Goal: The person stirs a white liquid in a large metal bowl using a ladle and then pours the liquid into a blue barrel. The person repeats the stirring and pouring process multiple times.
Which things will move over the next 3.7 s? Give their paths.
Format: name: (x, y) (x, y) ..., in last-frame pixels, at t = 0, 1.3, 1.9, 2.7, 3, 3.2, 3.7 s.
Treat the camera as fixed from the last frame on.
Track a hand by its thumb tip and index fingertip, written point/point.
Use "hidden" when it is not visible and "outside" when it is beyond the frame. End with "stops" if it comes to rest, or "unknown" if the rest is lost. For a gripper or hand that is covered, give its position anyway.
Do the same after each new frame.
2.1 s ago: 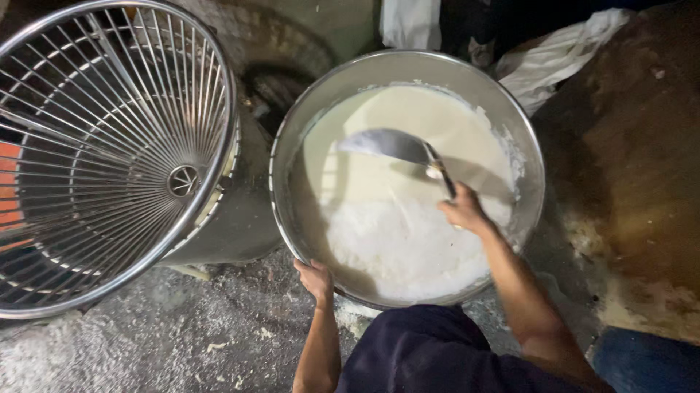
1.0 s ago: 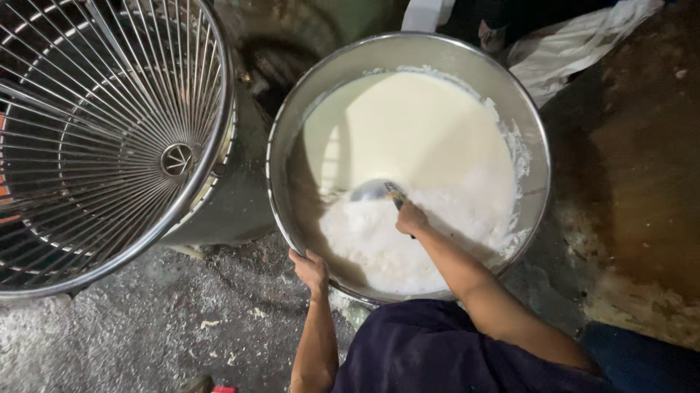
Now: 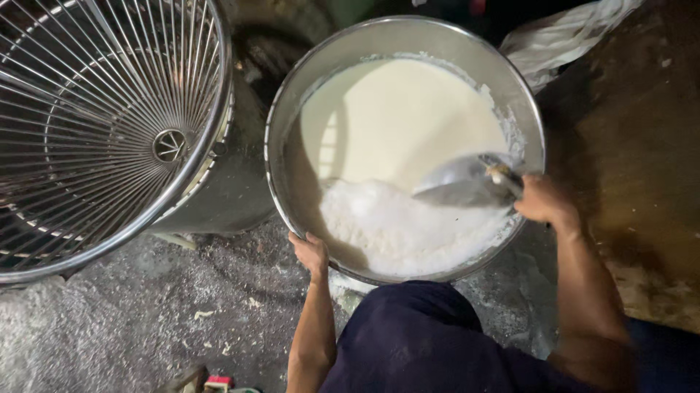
metal ladle with black handle: (477, 181) (451, 191) (384, 211) (389, 127) (354, 133) (325, 140) (335, 178)
left hand: (308, 234)/(290, 230) (304, 255)/(288, 256) (304, 255)/(288, 254) (306, 263)/(287, 261) (307, 263)/(289, 259) (307, 261)/(287, 259) (310, 255)/(289, 253)
right hand: (515, 201)/(519, 186) (448, 221)/(464, 215) (409, 257)/(420, 246) (385, 151)/(397, 136) (361, 151)/(364, 138) (346, 163)/(350, 152) (352, 194)/(355, 187)

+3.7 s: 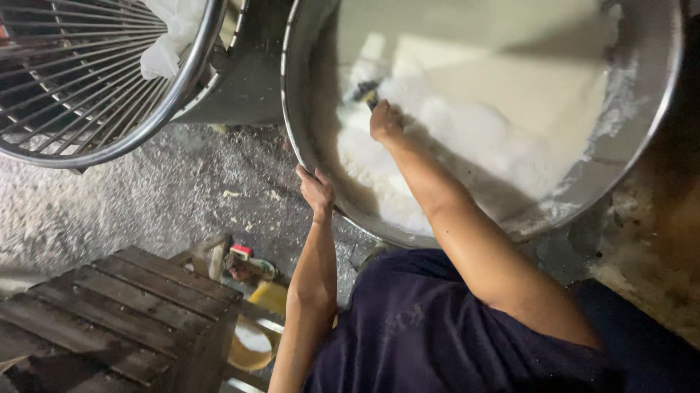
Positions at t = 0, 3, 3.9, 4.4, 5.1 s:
metal ladle with black handle: (366, 92) hidden (466, 85) (543, 123) (533, 191)
left hand: (318, 171)/(298, 163) (311, 192)/(292, 186) (312, 191)/(294, 185) (327, 181)/(311, 174) (336, 173)/(321, 168)

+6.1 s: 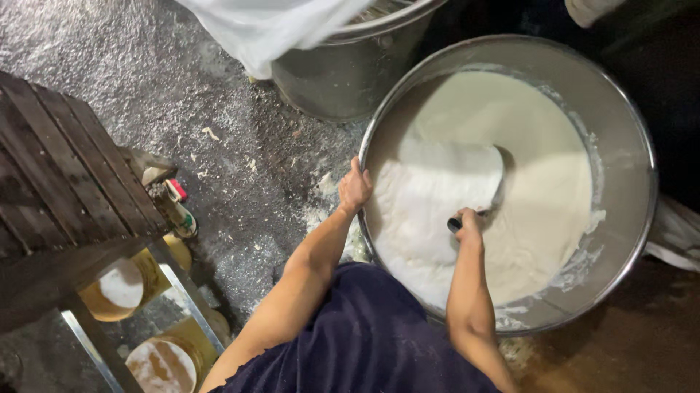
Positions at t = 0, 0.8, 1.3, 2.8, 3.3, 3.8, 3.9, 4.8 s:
metal ladle with black handle: (498, 188) (425, 165) (435, 208) (579, 345) outside (608, 233) (591, 224) (520, 247)
left hand: (366, 172)/(356, 159) (377, 170)/(368, 157) (388, 175)/(379, 164) (394, 174)/(385, 163) (386, 170)/(374, 151) (370, 165)/(358, 143) (368, 165)/(355, 142) (367, 151)/(355, 132)
right hand: (459, 205)/(467, 204) (426, 203)/(440, 200) (448, 255)/(463, 246) outside outside (557, 297)/(584, 310) (548, 277)/(578, 290) (479, 244)/(479, 244)

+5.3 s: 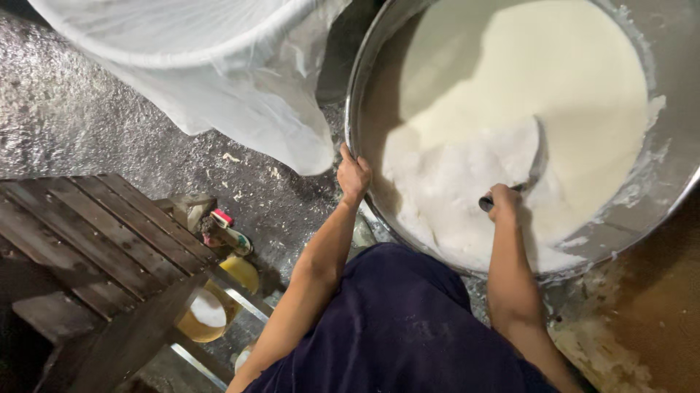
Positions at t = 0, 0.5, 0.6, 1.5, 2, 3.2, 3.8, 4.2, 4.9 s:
metal ladle with black handle: (537, 162) (482, 114) (465, 112) (416, 174) (457, 223) (657, 346) (597, 179) (555, 220) (519, 204)
right hand: (494, 184)/(495, 186) (465, 159)/(466, 158) (456, 158)/(459, 159) (436, 222)/(448, 210) (478, 273)/(489, 264) outside (577, 237)/(605, 236) (510, 223)/(513, 226) (478, 211)/(478, 211)

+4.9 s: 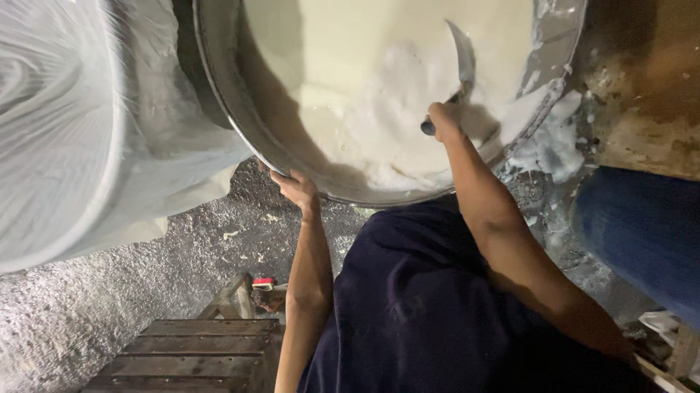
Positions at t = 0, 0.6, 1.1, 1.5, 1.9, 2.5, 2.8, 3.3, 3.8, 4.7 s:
metal ladle with black handle: (464, 66) (381, 30) (319, 71) (328, 104) (364, 134) (451, 155) (489, 149) (617, 84) (569, 40) (506, 65)
right hand: (432, 106)/(433, 105) (382, 86)/(400, 74) (349, 109)/(355, 89) (359, 139)/(361, 121) (403, 164)/(404, 149) (502, 187)/(502, 168) (558, 185)/(557, 167) outside (692, 105)/outside (468, 109)/(468, 111)

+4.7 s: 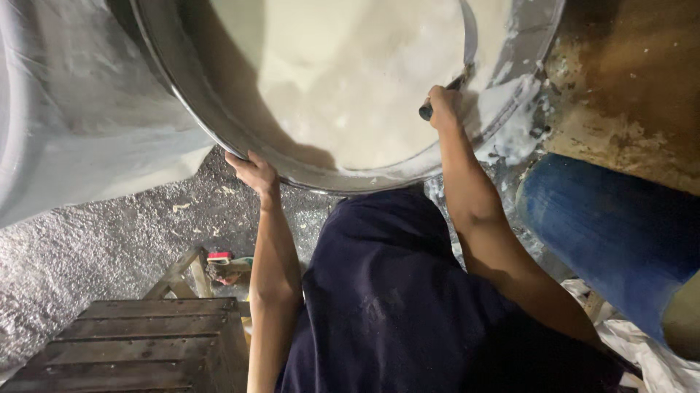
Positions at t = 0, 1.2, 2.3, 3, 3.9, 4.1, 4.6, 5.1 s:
metal ladle with black handle: (469, 46) (338, 35) (342, 123) (442, 137) (677, 101) (588, 42) (429, 24) (333, 13)
left hand: (250, 151)/(228, 148) (253, 155)/(237, 153) (262, 155)/(239, 150) (267, 150)/(243, 146) (268, 155)/(243, 147) (266, 156)/(248, 154) (251, 165)/(244, 166) (249, 170)/(244, 172)
right hand: (432, 90)/(432, 92) (338, 74)/(347, 67) (383, 156)/(385, 139) (497, 159)/(497, 142) outside outside outside outside

